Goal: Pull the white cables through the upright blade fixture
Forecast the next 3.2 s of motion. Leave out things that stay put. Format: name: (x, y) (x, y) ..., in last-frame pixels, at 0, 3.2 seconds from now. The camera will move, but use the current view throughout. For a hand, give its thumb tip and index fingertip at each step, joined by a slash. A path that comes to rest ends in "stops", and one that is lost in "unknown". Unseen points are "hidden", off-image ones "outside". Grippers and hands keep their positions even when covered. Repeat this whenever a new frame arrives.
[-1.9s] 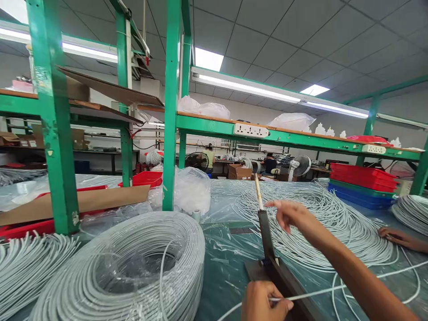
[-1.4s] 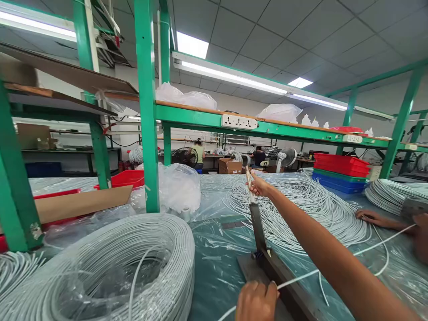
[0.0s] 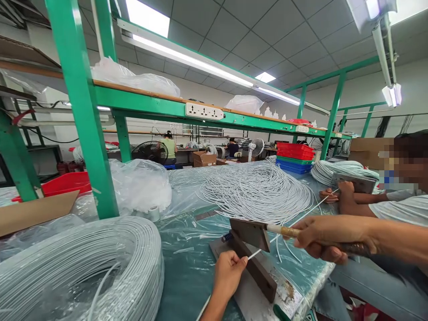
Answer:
white cable: (253, 256) (235, 254)
cutter blade lever with handle: (284, 232) (221, 197)
left hand: (246, 257)/(239, 269) (231, 254)/(237, 272)
right hand: (298, 245)/(292, 243) (218, 171)/(215, 173)

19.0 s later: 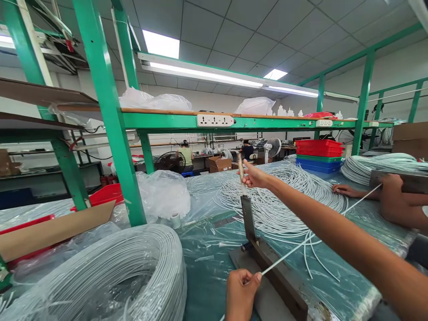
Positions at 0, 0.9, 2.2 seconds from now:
cutter blade lever with handle: (245, 195) (299, 231) hidden
left hand: (259, 270)/(256, 289) (269, 265)/(266, 278) (273, 265)/(267, 279)
right hand: (245, 160)/(238, 175) (317, 228)/(299, 222) unknown

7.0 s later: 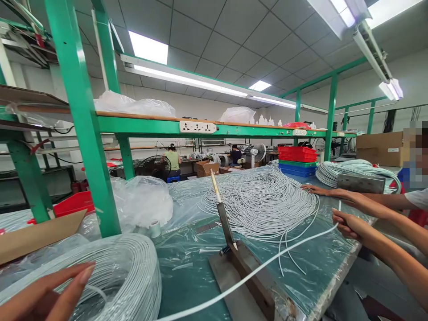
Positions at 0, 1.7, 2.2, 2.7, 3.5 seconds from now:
white cable: (257, 270) (237, 283) (237, 288) (248, 276) (248, 269)
right hand: (330, 206)/(339, 221) (211, 286)/(201, 319) unknown

